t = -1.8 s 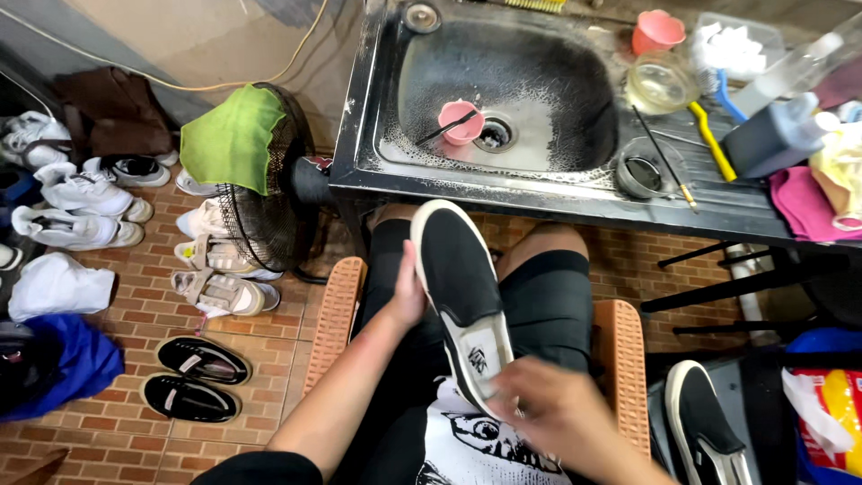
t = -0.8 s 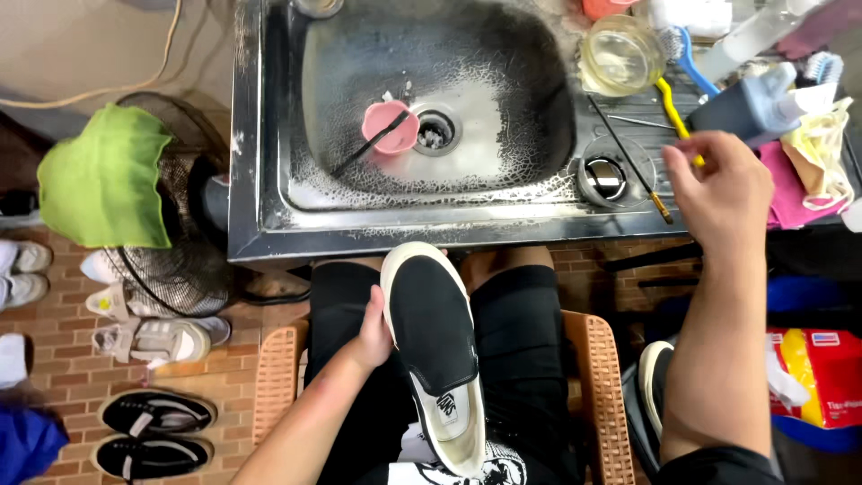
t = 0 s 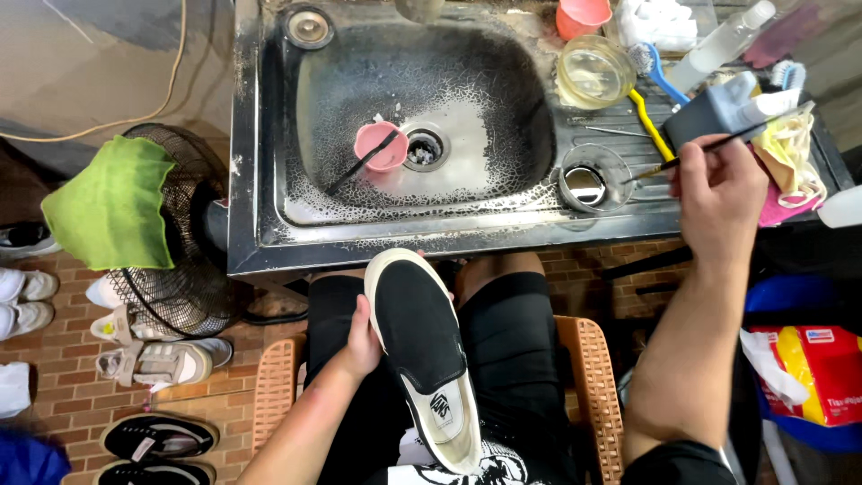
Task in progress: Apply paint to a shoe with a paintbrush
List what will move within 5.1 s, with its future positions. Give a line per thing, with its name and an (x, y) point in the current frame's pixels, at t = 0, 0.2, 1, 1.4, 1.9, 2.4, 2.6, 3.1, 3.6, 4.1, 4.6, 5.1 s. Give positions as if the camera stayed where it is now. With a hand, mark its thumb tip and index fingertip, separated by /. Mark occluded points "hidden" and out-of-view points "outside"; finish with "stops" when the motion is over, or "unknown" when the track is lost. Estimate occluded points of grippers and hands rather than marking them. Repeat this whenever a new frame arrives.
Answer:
black slip-on shoe with white sole: (423, 353) (428, 353) (428, 348) (426, 348) (433, 350) (435, 352) (442, 353) (432, 347) (437, 352) (434, 350) (443, 357) (434, 351)
long black paintbrush with gold ferrule: (721, 141) (664, 170) (666, 175) (680, 172) (618, 284) (542, 296) (536, 300) (528, 318) (524, 303) (519, 306) (525, 293) (513, 313)
left hand: (358, 299)/(415, 258) (371, 291)/(425, 269) (367, 300)/(420, 279) (386, 282)/(438, 271) (380, 285)/(438, 275) (379, 292)/(432, 282) (397, 304)/(432, 303) (390, 295)/(432, 309) (392, 300)/(432, 295) (389, 297)/(431, 299) (395, 310)/(430, 306) (390, 300)/(430, 293)
right hand: (670, 151)/(668, 157) (649, 165)/(653, 166) (617, 173)/(615, 170) (621, 173)/(621, 170) (567, 260)/(570, 256) (472, 286)/(477, 280) (466, 299)/(470, 290) (458, 318)/(461, 312) (441, 306)/(446, 301) (437, 310)/(439, 306) (447, 286)/(451, 283) (432, 313)/(432, 311)

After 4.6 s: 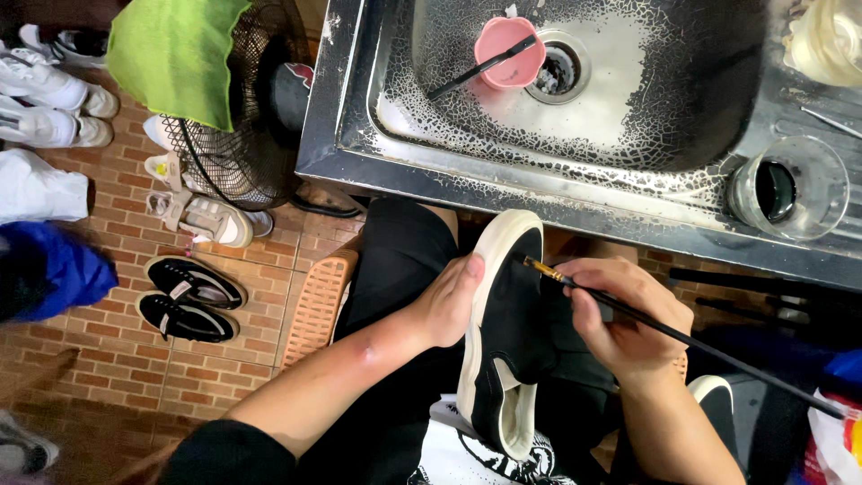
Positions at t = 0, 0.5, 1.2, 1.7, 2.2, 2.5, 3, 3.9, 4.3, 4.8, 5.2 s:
black slip-on shoe with white sole: (502, 331) (502, 331) (502, 331) (502, 332) (501, 332) (500, 331) (502, 332) (546, 291) (604, 313) (657, 309) (674, 307)
long black paintbrush with gold ferrule: (681, 337) (663, 364) (667, 349) (659, 361) (675, 338) (671, 327) (680, 325) (846, 396) outside outside outside
left hand: (465, 263)/(503, 269) (470, 257)/(515, 260) (469, 262)/(509, 264) (468, 260)/(506, 258) (462, 264)/(496, 271) (461, 264)/(495, 277) (463, 260)/(479, 299) (449, 284)/(476, 253) (519, 267)/(561, 230) (592, 255)/(601, 224) (620, 223)/(636, 214)
right hand: (569, 286)/(574, 281) (543, 316)/(544, 313) (554, 295)/(556, 287) (540, 314)/(539, 309) (568, 284)/(569, 276) (569, 279)/(569, 270) (580, 270)/(582, 263) (833, 313)/(843, 320) outside (849, 209)/(850, 197) outside

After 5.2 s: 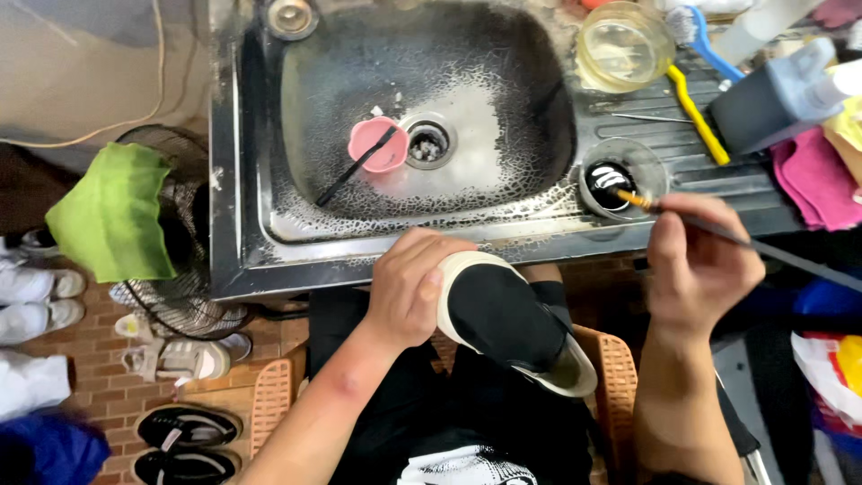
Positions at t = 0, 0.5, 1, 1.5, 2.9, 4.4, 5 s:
black slip-on shoe with white sole: (515, 321) (489, 321) (485, 316) (482, 315) (478, 317) stops
long black paintbrush with gold ferrule: (738, 238) (603, 343) (585, 359) (577, 360) (562, 363) (542, 367) (549, 378)
right hand: (666, 214)/(658, 207) (523, 312)/(523, 301) (512, 317)/(518, 307) (501, 313)/(506, 305) (497, 313)/(500, 306) (483, 325)/(486, 324) (486, 333)/(483, 338)

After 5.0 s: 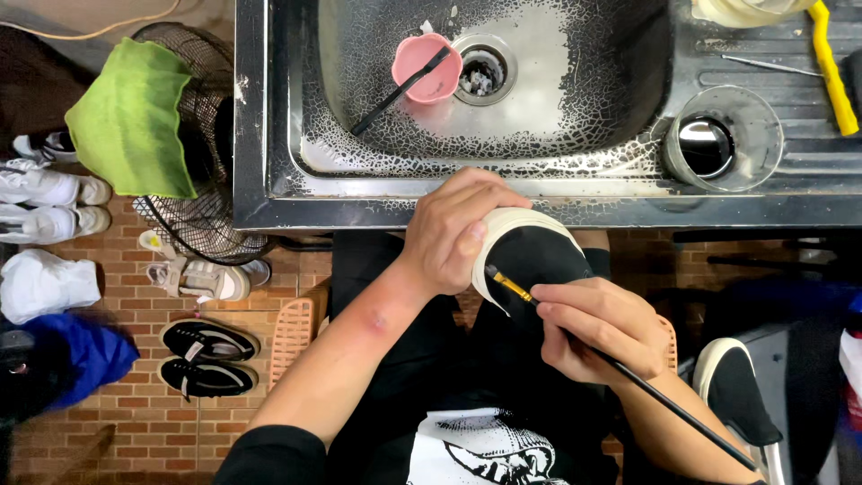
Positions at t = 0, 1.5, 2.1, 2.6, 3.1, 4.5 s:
black slip-on shoe with white sole: (535, 280) (532, 377) (507, 381) (536, 379) (535, 434) (545, 406)
long black paintbrush with gold ferrule: (620, 368) (860, 380) outside outside outside outside
left hand: (481, 227)/(530, 207) (409, 348)/(465, 312) (415, 343)/(463, 360) (459, 352)/(497, 378) (473, 414)/(497, 432) (471, 406)/(503, 396)
right hand: (547, 306)/(543, 311) (809, 296)/(816, 292) (780, 156)/(774, 151) (792, 257)/(778, 259) outside outside

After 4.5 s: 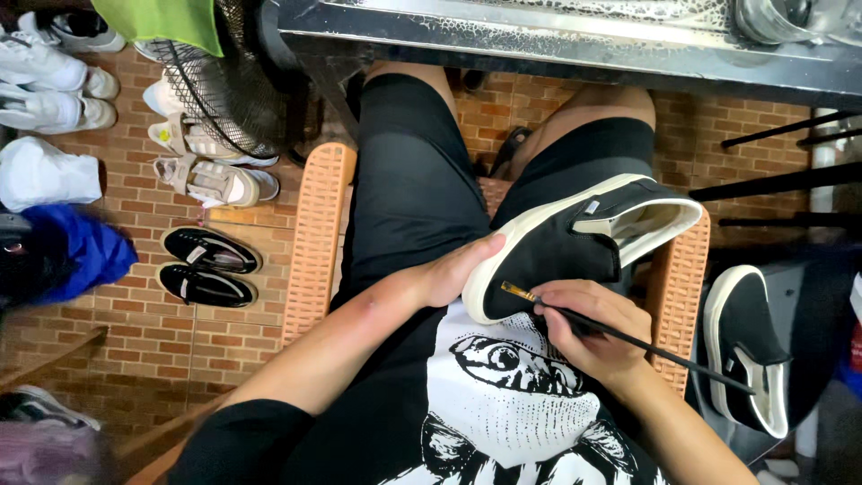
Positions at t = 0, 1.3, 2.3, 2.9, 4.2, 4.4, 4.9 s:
black slip-on shoe with white sole: (576, 247) (573, 248) (571, 248) (567, 249) (426, 145) (456, 163) (462, 174)
long black paintbrush with gold ferrule: (626, 338) (633, 333) (658, 318) (674, 301) (856, 227) outside outside
left hand: (500, 243)/(531, 245) (501, 248)/(532, 237) (502, 251)/(532, 237) (499, 246)/(531, 233) (451, 205)/(418, 149) (472, 221)/(433, 157) (441, 214)/(443, 161)
right hand: (541, 304)/(544, 299) (549, 285)/(553, 280) (578, 263)/(579, 260) (595, 253)/(594, 250) (833, 158)/(844, 155) outside outside

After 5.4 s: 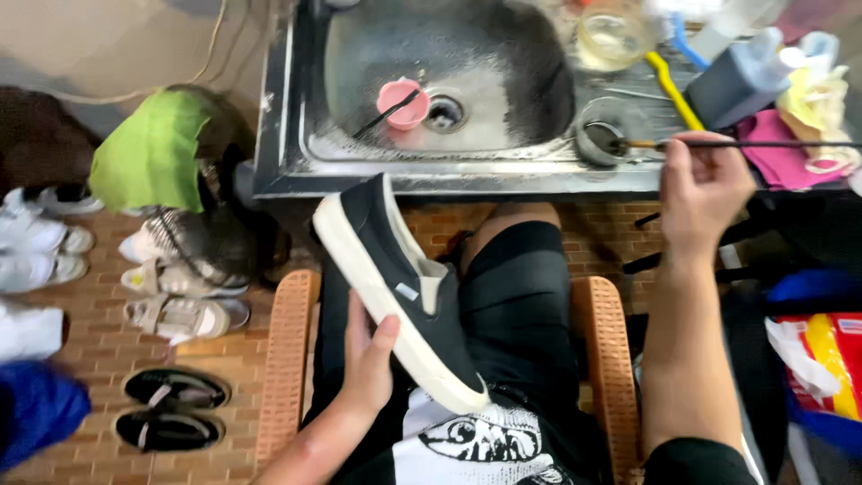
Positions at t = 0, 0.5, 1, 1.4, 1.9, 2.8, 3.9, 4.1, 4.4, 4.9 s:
black slip-on shoe with white sole: (400, 290) (434, 322) (439, 320) (444, 321) (447, 319) stops
long black paintbrush with gold ferrule: (738, 143) (610, 399) (591, 397) (590, 390) (587, 394) (589, 384) (594, 394) (594, 394) (596, 390) (597, 407)
left hand: (393, 316)/(389, 280) (410, 332)/(421, 295) (413, 337)/(423, 292) (419, 340)/(423, 290) (424, 341)/(424, 289) (433, 347)/(425, 289) stops
right hand: (674, 143)/(676, 145) (534, 381)/(533, 363) (500, 379)/(503, 363) (504, 377)/(507, 364) (503, 382)/(505, 369) (505, 361)/(505, 346) (507, 361)/(510, 343) (509, 364)/(509, 349) (512, 374)/(514, 361) (505, 381)/(508, 375)

